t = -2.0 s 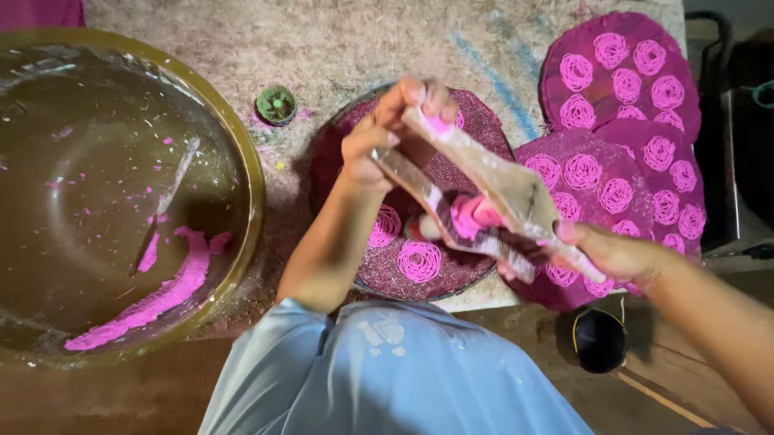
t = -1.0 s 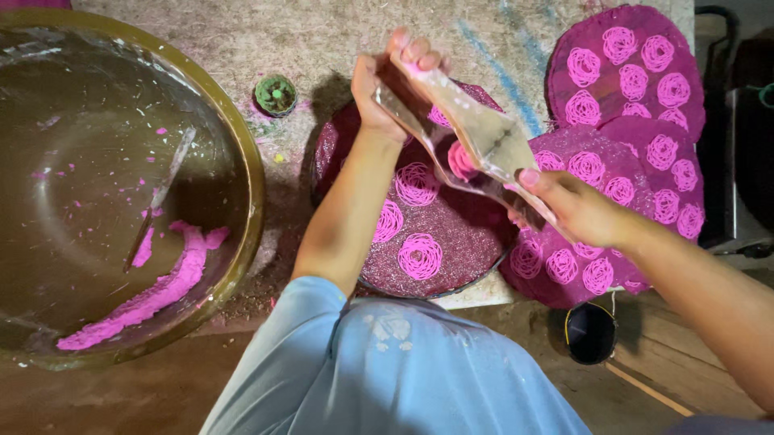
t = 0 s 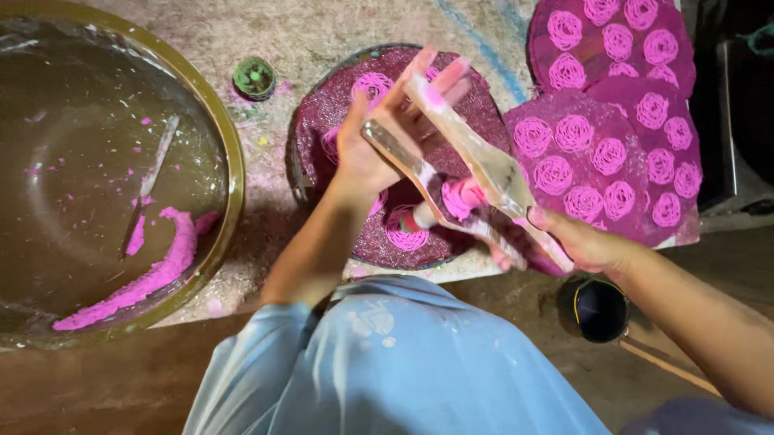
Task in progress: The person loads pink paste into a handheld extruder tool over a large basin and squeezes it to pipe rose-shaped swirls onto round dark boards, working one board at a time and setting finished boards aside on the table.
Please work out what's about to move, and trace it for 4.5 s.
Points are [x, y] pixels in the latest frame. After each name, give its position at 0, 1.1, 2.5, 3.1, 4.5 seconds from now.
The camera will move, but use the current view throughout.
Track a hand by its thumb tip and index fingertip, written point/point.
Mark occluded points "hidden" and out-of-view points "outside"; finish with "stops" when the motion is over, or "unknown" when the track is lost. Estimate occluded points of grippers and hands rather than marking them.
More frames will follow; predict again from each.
wooden hand-press extruder: [474, 193] [501, 154] [488, 105] [489, 98] [522, 127]
left hand: [359, 104]/[426, 71] [411, 52]/[437, 53] [376, 4]/[409, 29] [405, 2]/[448, 22] [412, 15]/[446, 52]
right hand: [541, 210]/[498, 234] [546, 180]/[536, 204] [527, 127]/[532, 162] [529, 121]/[530, 148] [558, 148]/[556, 168]

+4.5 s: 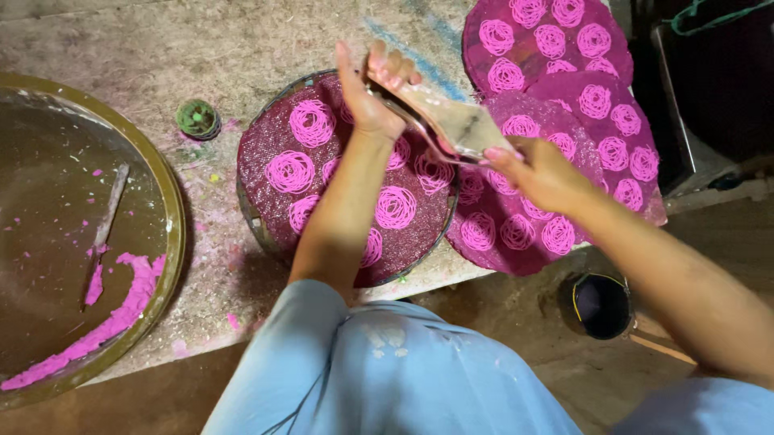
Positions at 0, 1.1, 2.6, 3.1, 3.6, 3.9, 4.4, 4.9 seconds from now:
wooden hand-press extruder: [455, 134] [530, 112] [465, 155] [551, 170] [610, 202] [583, 183] [260, 310] [9, 310]
round magenta mesh sheet: outside outside hidden hidden [362, 132] [364, 143] [358, 133] [358, 133]
left hand: [333, 44]/[370, 74] [420, 149]/[439, 101] unknown
right hand: [490, 150]/[498, 169] [545, 143]/[527, 165] [474, 196]/[427, 175] [539, 222]/[497, 187] [596, 248]/[559, 217] [568, 225]/[537, 204] [329, 275]/[307, 227] [202, 256]/[196, 232]

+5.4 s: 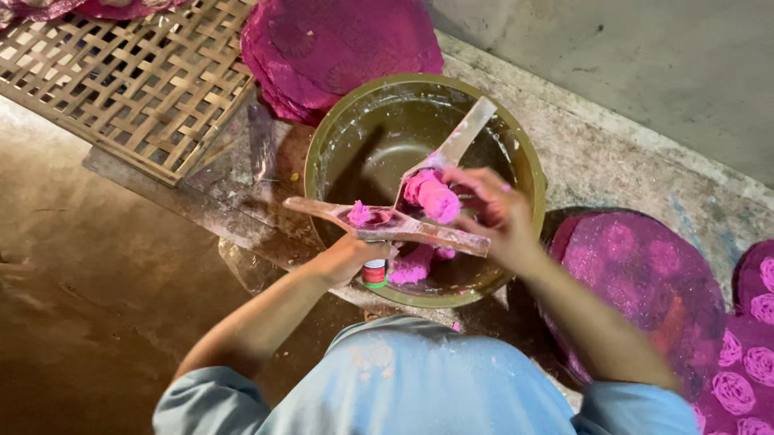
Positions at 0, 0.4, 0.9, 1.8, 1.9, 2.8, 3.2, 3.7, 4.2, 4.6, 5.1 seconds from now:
wooden hand-press extruder: [393, 215] [382, 209] [345, 182] [363, 201] [355, 199] [361, 230] [341, 207] [408, 210] [393, 170] [399, 156] [410, 193]
long narrow spatula: [436, 209] [436, 209] [436, 209] [436, 209] [436, 209] [421, 290] [442, 284] [459, 219] [435, 197] [448, 199] [478, 197]
left hand: [392, 254]/[407, 235] [381, 246]/[390, 236] [368, 207]/[361, 186] [381, 207]/[368, 171] [377, 198]/[369, 171] [383, 222]/[360, 185] [373, 204]/[346, 164] [415, 238]/[420, 190] [395, 186]/[379, 143] [398, 169]/[392, 138] [415, 218]/[410, 165]
right hand: [454, 216]/[451, 179] [491, 205]/[483, 187] [441, 227]/[437, 211] [406, 229]/[368, 191] [413, 231]/[376, 199] [450, 310]/[434, 300] [490, 305]/[463, 301] [482, 226]/[476, 221] [451, 222]/[435, 185] [460, 223]/[452, 192] [453, 216]/[462, 214]

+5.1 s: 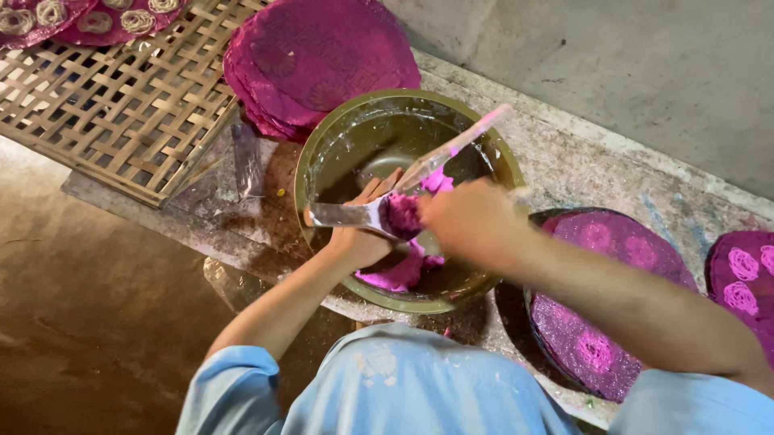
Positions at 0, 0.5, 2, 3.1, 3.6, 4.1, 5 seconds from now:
wooden hand-press extruder: [399, 205] [382, 205] [375, 197] [330, 143] [516, 268] [660, 395] [660, 326]
long narrow spatula: [466, 205] [444, 220] [454, 205] [403, 227] [410, 226] [416, 226] [416, 226]
left hand: [406, 230]/[399, 179] [390, 233]/[391, 188] [390, 220]/[386, 169] [334, 170]/[311, 123] [478, 308]/[495, 298] [633, 401]/[643, 377] [588, 250]/[608, 238]
right hand: [443, 225]/[451, 223] [419, 228]/[416, 214] [450, 223]/[439, 208] [426, 243]/[416, 222] [609, 250]/[575, 185] outside [711, 366]/[657, 381]

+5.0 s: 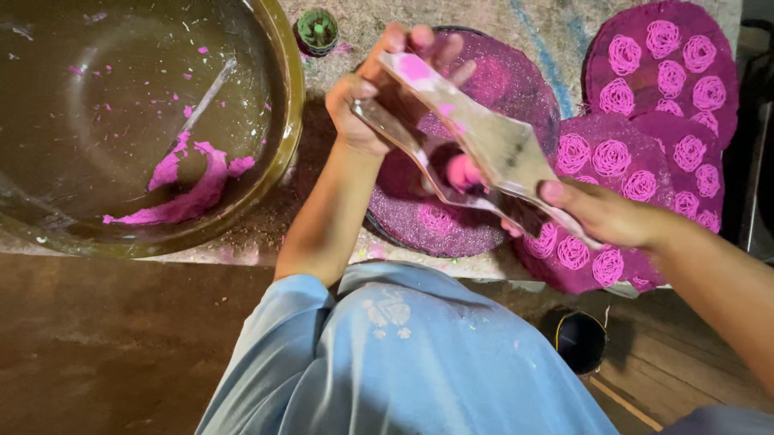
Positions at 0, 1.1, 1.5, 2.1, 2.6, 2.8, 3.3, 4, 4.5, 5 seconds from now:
wooden hand-press extruder: [481, 163] [467, 134] [473, 122] [456, 91] [442, 81] [459, 79] [462, 70] [491, 47] [479, 22] [498, 23]
left hand: [362, 90]/[389, 62] [394, 65]/[418, 72] [400, 147]/[395, 114] outside outside outside [391, 31]/[411, 35] outside outside outside
right hand: [544, 191]/[507, 217] [524, 164]/[502, 179] [529, 157]/[501, 161] [507, 112]/[491, 153] [492, 102]/[488, 141] [502, 99]/[502, 136] [506, 92]/[496, 121] [532, 74]/[515, 117] [519, 50]/[517, 93] [537, 47]/[530, 86]

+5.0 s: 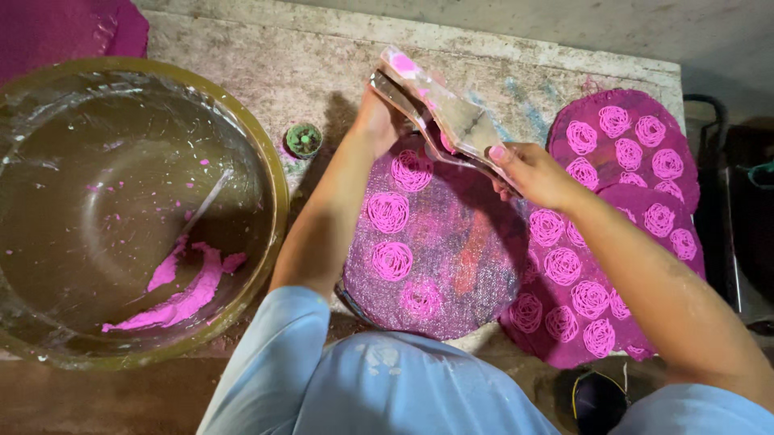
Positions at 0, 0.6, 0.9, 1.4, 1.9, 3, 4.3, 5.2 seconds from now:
wooden hand-press extruder: [457, 130] [483, 131] [502, 152] [495, 133] [502, 130] [341, 347] [64, 296] [13, 265]
long narrow spatula: [193, 220] [193, 220] [193, 220] [193, 220] [193, 220] hidden [242, 239] [216, 278]
left hand: [383, 58]/[426, 62] [397, 89]/[420, 77] [411, 37]/[445, 68] [410, 34]/[437, 67] [436, 39]/[473, 58] [312, 342]/[349, 301] [99, 283]/[50, 267] [39, 266]/outside
right hand: [494, 149]/[495, 177] [519, 155]/[507, 186] [535, 167]/[524, 200] [531, 155]/[528, 175] [539, 148]/[545, 176] [420, 378]/[415, 274] [250, 245]/[247, 238] [213, 292]/[221, 271]

